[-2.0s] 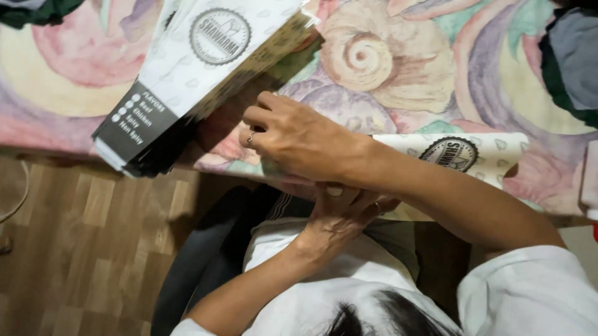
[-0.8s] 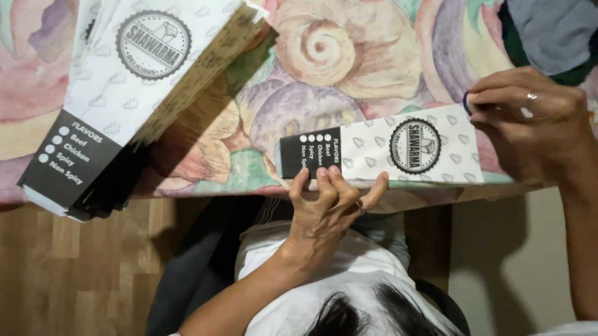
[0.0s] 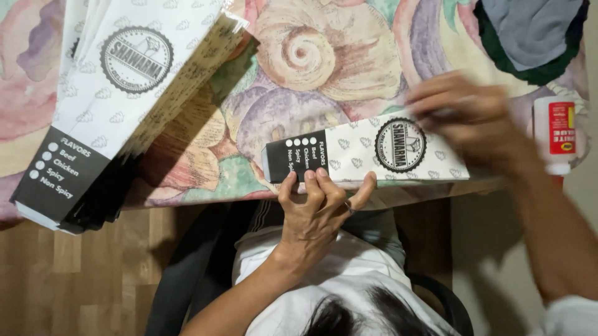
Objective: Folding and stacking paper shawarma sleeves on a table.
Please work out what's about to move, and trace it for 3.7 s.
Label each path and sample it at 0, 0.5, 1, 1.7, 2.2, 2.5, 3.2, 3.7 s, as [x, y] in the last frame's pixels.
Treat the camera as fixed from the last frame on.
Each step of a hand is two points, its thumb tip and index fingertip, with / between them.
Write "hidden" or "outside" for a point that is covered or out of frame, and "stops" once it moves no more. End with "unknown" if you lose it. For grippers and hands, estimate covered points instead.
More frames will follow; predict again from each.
white and black paper shawarma sleeve: [369, 152] [371, 153] [383, 144] [405, 142] [271, 155] [210, 159] outside [25, 146]
left hand: [305, 180]/[370, 172] [323, 194]/[372, 175] [343, 172]/[323, 155] [343, 182]/[332, 158] [215, 223]/[220, 140] [174, 239]/[135, 139] outside [18, 235]/outside
right hand: [412, 129]/[411, 114] [386, 115]/[386, 108] [472, 92]/[477, 83] [481, 130]/[469, 110] [337, 105]/[332, 66] [271, 85]/[260, 60] outside [120, 45]/[103, 30]

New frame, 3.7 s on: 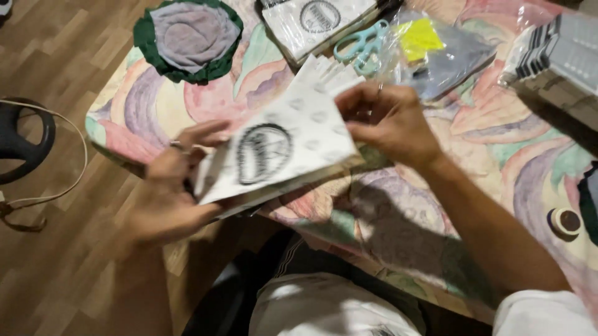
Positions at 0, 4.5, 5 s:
right hand: [338, 120]/[335, 110] [404, 60]/[398, 67] unknown

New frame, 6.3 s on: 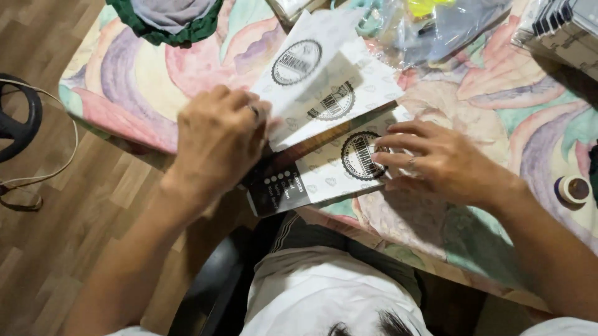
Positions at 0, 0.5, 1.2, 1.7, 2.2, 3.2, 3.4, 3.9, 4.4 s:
white and black paper shawarma sleeve: [290, 75] [295, 94] [315, 94] [315, 94] [315, 94] [315, 94] [315, 94] [315, 94] hidden
white and black paper shawarma sleeve: [338, 168] [337, 163] [349, 160] [357, 163] [370, 164] [388, 157] [382, 157] [383, 160] [450, 164]
white and black paper shawarma sleeve: hidden hidden hidden hidden [336, 122] hidden hidden [362, 104] [315, 73]
left hand: [274, 110]/[250, 127] [275, 138]/[267, 106] [327, 179]/[314, 183] [316, 175]/[289, 177] [284, 137]/[287, 136] [336, 151]/[335, 155] [341, 158]/[333, 155] [315, 123]/[297, 123] [295, 100]/[267, 108]
right hand: [390, 181]/[375, 160] [404, 181]/[375, 161] [388, 155]/[389, 142] [417, 132]/[430, 107] [487, 109]/[488, 103] [456, 110]/[461, 84] [455, 120]/[470, 92] [480, 130]/[476, 111] [550, 115]/[534, 108]

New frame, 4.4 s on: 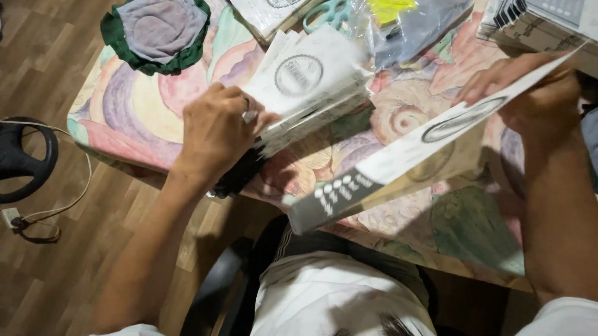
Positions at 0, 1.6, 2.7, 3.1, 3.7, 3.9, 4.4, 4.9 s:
stack of paper shawarma sleeves: [285, 117] [285, 117] [270, 115] [264, 113] [267, 116] [267, 114] [271, 113] [262, 105]
left hand: [274, 110]/[249, 120] [236, 70]/[233, 76] [281, 169]/[230, 81] [270, 173]/[228, 85] [268, 173]/[236, 84] [265, 163]/[232, 90] [257, 166]/[233, 93] [266, 123]/[236, 82]

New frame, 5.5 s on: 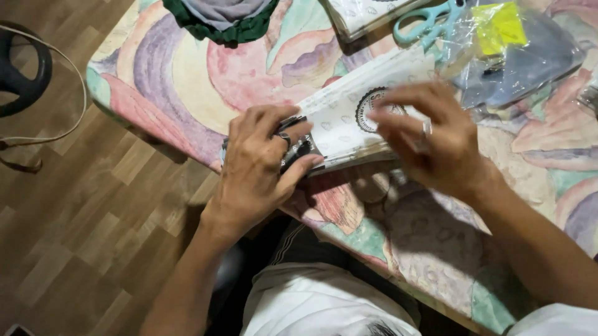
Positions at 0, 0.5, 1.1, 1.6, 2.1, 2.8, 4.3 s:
left hand: [318, 156]/[309, 126] [320, 152]/[310, 146] [322, 143]/[313, 139] [329, 143]/[319, 135] [329, 177]/[326, 167] [283, 185]/[271, 184] [356, 168]/[317, 99]
right hand: [379, 123]/[373, 113] [351, 172]/[343, 158] [348, 174]/[344, 164] [345, 151]/[342, 149] [337, 160]/[336, 156] [414, 158]/[414, 142] [341, 135]/[319, 95]

